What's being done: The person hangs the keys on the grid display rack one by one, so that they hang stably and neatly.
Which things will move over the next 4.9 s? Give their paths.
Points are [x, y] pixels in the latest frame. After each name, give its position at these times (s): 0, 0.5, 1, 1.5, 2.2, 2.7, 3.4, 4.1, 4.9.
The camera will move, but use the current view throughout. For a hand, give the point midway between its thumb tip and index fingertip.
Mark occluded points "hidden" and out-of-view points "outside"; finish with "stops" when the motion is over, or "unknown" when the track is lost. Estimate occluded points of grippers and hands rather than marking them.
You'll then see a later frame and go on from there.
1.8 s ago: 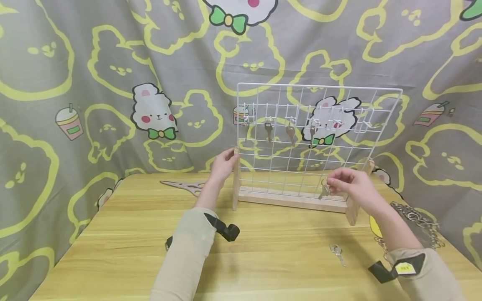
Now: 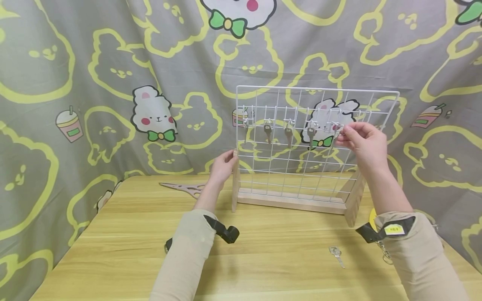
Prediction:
silver key with ring: [337, 255] [337, 255] [337, 255] [337, 255] [337, 255] [336, 254] [334, 253] [340, 244] [351, 202]
right hand: [346, 127] [340, 133] [331, 157] [332, 192] [337, 240] [337, 253] [335, 247] [340, 235] [354, 191]

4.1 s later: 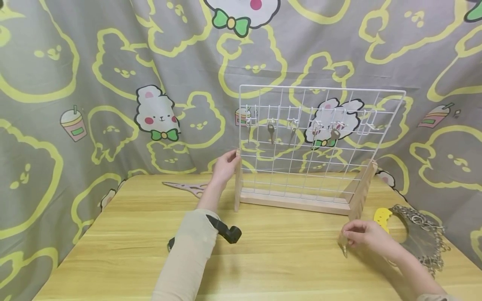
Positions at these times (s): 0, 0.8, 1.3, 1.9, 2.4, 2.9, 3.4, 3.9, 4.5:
silver key with ring: [343, 246] [355, 203] [361, 174] [373, 149] [375, 140] [371, 142] stops
right hand: [344, 237] [358, 192] [365, 164] [379, 138] [381, 128] [375, 131] [345, 162] [288, 183] [271, 193]

